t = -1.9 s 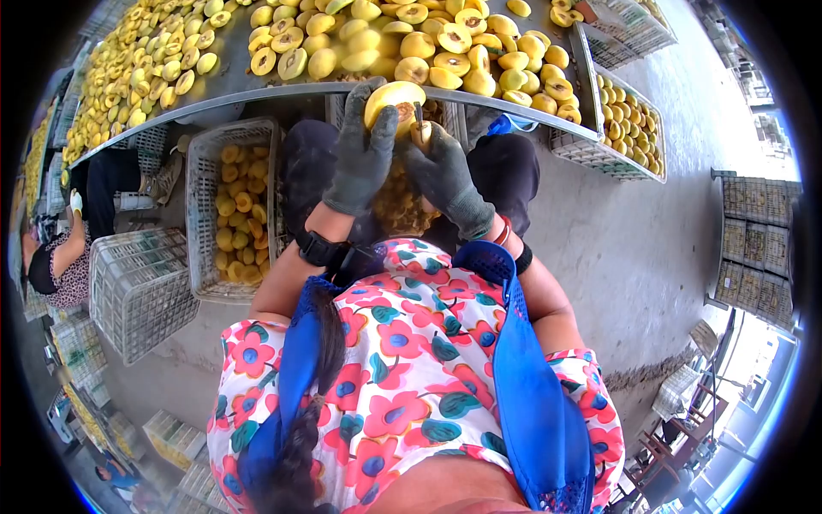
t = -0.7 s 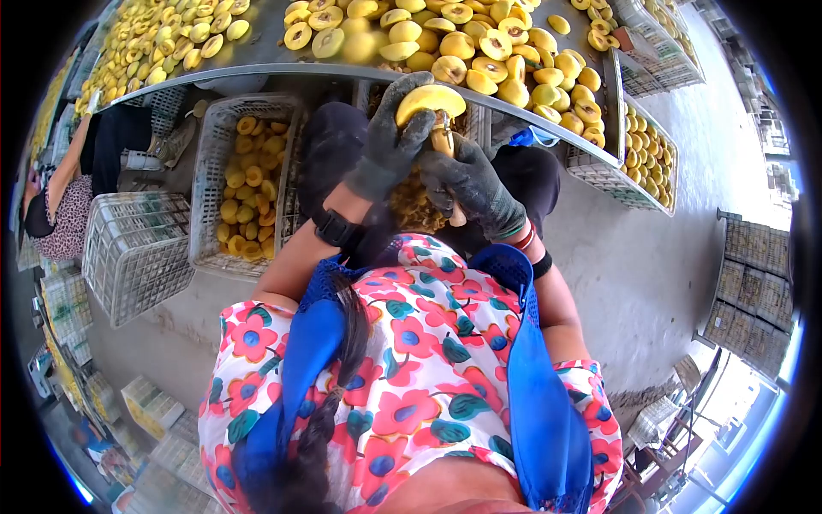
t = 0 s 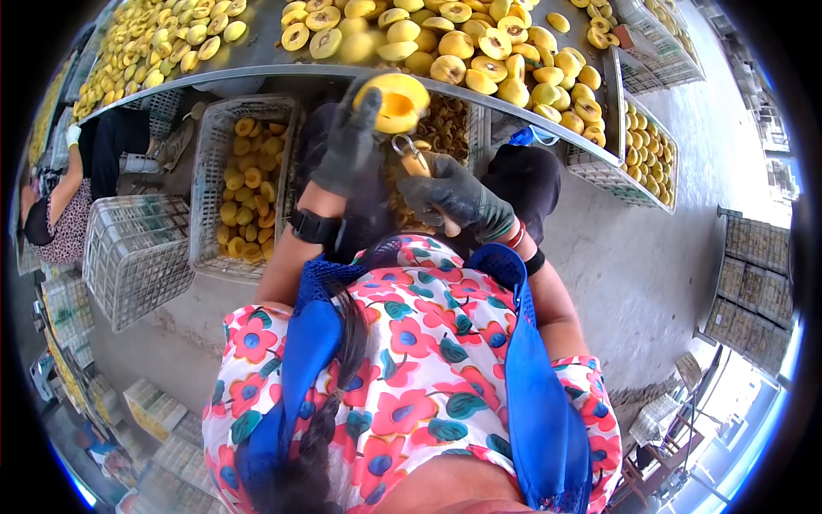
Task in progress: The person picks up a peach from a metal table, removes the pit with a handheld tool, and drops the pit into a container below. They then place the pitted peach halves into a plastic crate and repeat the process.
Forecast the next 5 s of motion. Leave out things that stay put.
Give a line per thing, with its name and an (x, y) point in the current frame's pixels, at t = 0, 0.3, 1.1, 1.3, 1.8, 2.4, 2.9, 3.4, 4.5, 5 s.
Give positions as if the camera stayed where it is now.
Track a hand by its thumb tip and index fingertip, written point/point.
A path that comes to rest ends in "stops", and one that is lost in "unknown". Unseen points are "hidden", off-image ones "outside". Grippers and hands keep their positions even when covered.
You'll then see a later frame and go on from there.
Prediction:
wooden-handled pitting tool: (419, 171) (425, 166) (455, 155) (455, 149) (477, 85) (480, 91) (492, 107) (522, 79) (456, 113) (446, 121)
yellow peach half: (393, 103) (226, 118) hidden hidden hidden hidden hidden hidden hidden hidden
yellow peach half: (444, 68) (444, 68) (447, 62) (437, 45) (445, 63) (442, 76) (436, 66) (424, 56) (441, 88) (436, 97)
yellow peach half: (455, 72) (455, 72) (452, 69) (443, 54) (456, 71) (452, 93) (467, 87) (480, 82) stops
left hand: (391, 110)/(394, 80) (249, 94)/(228, 85) (457, 68)/(447, 40) (438, 38)/(430, 26) (444, 65)/(442, 51) (445, 78)/(442, 60) (404, 50)/(443, 56) (384, 41)/(430, 47) (423, 81)/(435, 62) (419, 92)/(422, 72)
right hand: (406, 190)/(408, 190) (413, 183)/(417, 181) (442, 170)/(443, 163) (440, 165)/(442, 161) (449, 74)/(458, 66) (460, 79)/(458, 84) (488, 83)/(472, 78) (508, 60)/(509, 63) (441, 122)/(453, 104) (431, 136)/(440, 124)

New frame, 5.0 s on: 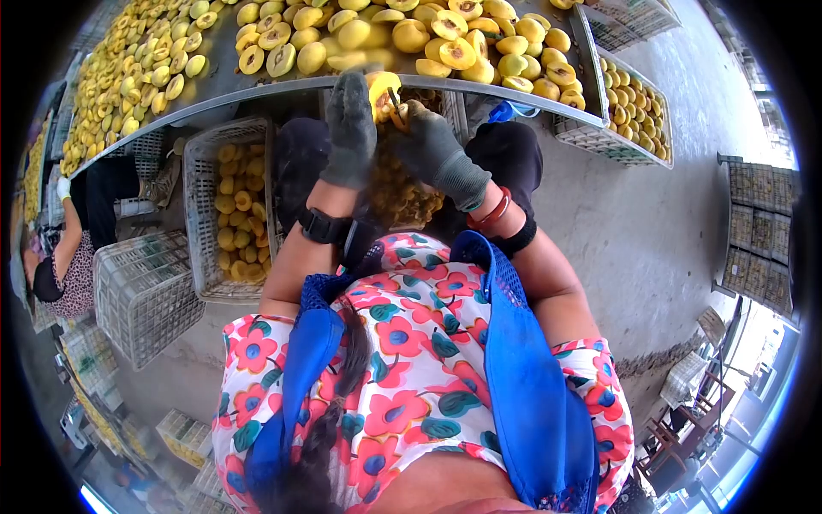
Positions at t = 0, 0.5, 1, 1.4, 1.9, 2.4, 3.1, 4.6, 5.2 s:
wooden-handled pitting tool: (401, 114) (400, 110) (400, 114) (396, 117) (393, 123) (395, 126) (391, 141) (395, 123) (387, 100)
yellow peach half: (381, 94) (381, 84) (380, 90) (378, 89) (380, 96) (386, 98) (383, 108) (357, 92) (337, 89)
left hand: (367, 91)/(366, 70) (350, 77)/(371, 57) (347, 76)/(377, 66) (351, 79)/(376, 59) (350, 82)/(378, 71) (360, 75)/(391, 72) (366, 92)/(383, 86) (308, 55)/(356, 61) (327, 104)/(331, 67)
right hand: (389, 133)/(396, 119) (384, 120)/(386, 105) (384, 131)/(378, 125) (381, 134)/(377, 122) (383, 139)/(380, 131) (385, 142)/(382, 126) (385, 157)/(389, 149) (386, 139)/(389, 120) (362, 119)/(375, 98)

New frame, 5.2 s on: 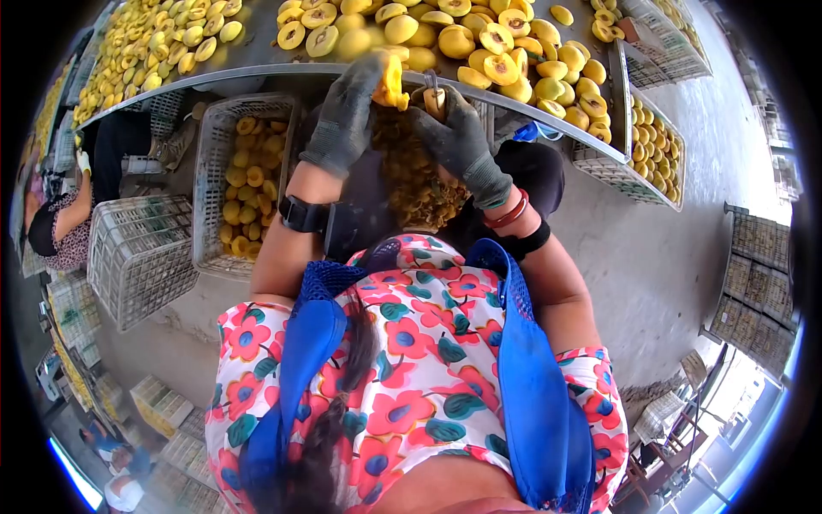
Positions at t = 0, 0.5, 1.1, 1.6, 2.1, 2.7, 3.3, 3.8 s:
wooden-handled pitting tool: (434, 103) (449, 127) (501, 143) (491, 128) (466, 131) (453, 129) (440, 152) (438, 153)
yellow peach half: (390, 82) (219, 116) hidden hidden hidden hidden hidden hidden
yellow peach half: (501, 69) (501, 69) (508, 70) (479, 74) (457, 98) (447, 98) (411, 86) hidden
left hand: (375, 95)/(392, 59) (215, 101)/(194, 102) (505, 79)/(508, 48) (486, 77)/(483, 60) (455, 99)/(449, 79) (443, 101)/(437, 74) (391, 75)/(401, 63) (331, 60)/(319, 50)
right hand: (407, 116)/(421, 98) (429, 139)/(442, 129) (484, 145)/(491, 141) (474, 135)/(484, 128) (451, 143)/(460, 131) (438, 140)/(440, 131) (424, 168)/(429, 170) (434, 168)/(441, 154)

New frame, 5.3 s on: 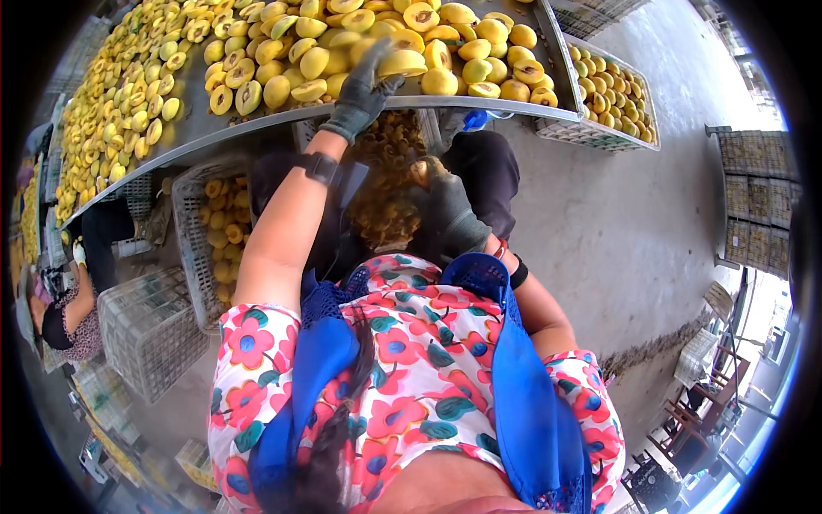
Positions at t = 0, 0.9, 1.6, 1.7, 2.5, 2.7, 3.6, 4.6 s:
wooden-handled pitting tool: (423, 172) (405, 148) (387, 159) (385, 161) (374, 184) (376, 191) (381, 199) (363, 175)
yellow peach half: (401, 66) (350, 123) (359, 132) (359, 132) (358, 147) (361, 153) (362, 161) (297, 138)
left hand: (408, 77)/(390, 39) (336, 141)/(333, 99) (357, 163)/(341, 108) (358, 164)/(343, 108) (359, 156)/(352, 124) (362, 164)/(360, 131) (363, 179)/(363, 136) (266, 136)/(295, 120)
right hand: (410, 188)/(419, 165) (386, 159)/(395, 138) (367, 175)/(369, 161) (366, 182)/(365, 173) (359, 204)/(366, 207) (361, 210)/(371, 216) (377, 234)/(379, 231) (348, 195)/(354, 197)

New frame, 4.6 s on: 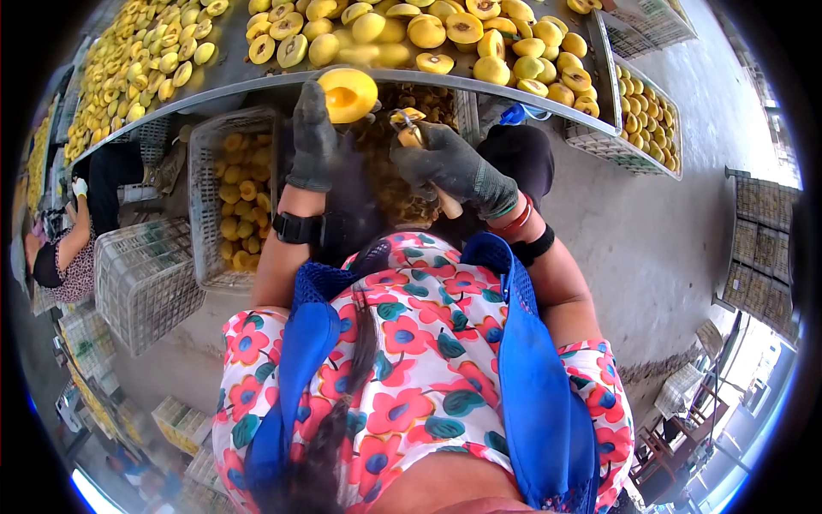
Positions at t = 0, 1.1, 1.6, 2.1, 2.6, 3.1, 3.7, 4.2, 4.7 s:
wooden-handled pitting tool: (415, 144) (430, 154) (437, 118) (438, 115) (428, 125) (425, 126) (418, 133) (427, 151) (427, 157)
yellow peach half: (358, 54) (368, 52) (399, 70) (415, 93) (418, 100) (415, 100) (404, 101) (411, 114) (409, 123)
left hand: (317, 85)/(348, 76) (372, 58)/(343, 44) (401, 71)/(392, 47) (408, 88)/(412, 65) (408, 89)/(412, 77) (405, 88)/(405, 78) (402, 102)/(393, 78) (410, 117)/(417, 91) (412, 125)/(420, 101)
right hand: (396, 161)/(401, 164) (416, 158)/(420, 162) (424, 127)/(439, 117) (423, 128)/(437, 113) (417, 136)/(422, 120) (412, 139)/(407, 130) (402, 144)/(399, 141) (408, 159)/(420, 172) (417, 173)/(422, 180)

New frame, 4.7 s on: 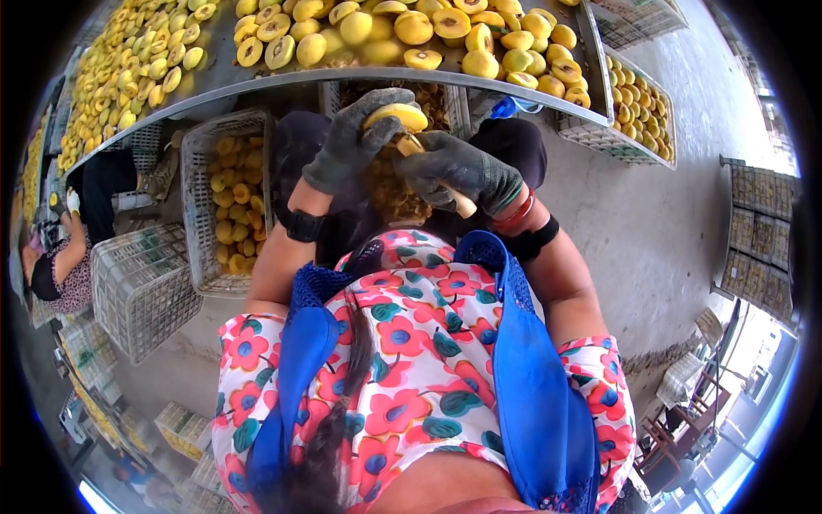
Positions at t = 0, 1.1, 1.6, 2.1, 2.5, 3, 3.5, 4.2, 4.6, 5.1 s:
wooden-handled pitting tool: (416, 153) (419, 152) (418, 150) (419, 161) (421, 144) (421, 150) (439, 145) (443, 110) (429, 120) (421, 127)
yellow peach half: (423, 58) (423, 58) (423, 58) (423, 58) (423, 58) (423, 58) (430, 59) (421, 77) (408, 91) (407, 96)
yellow peach half: (397, 120) (405, 116) (407, 114) (409, 127) (329, 88) hidden hidden hidden hidden hidden
left hand: (400, 121)/(408, 97) (410, 123)/(415, 93) (406, 117)/(414, 92) (410, 128)/(424, 108) (311, 101)/(299, 69) (191, 120)/(172, 126) (435, 57)/(405, 52) (426, 84)/(412, 56) (407, 89)/(405, 67) (408, 96)/(399, 68)
right hand: (406, 169)/(412, 176) (406, 172)/(404, 171) (408, 170)/(409, 171) (410, 175)/(417, 180) (408, 154)/(417, 164) (408, 163)/(418, 165) (430, 160)/(434, 153) (431, 119)/(446, 109) (414, 133)/(426, 126) (408, 138)/(405, 144)

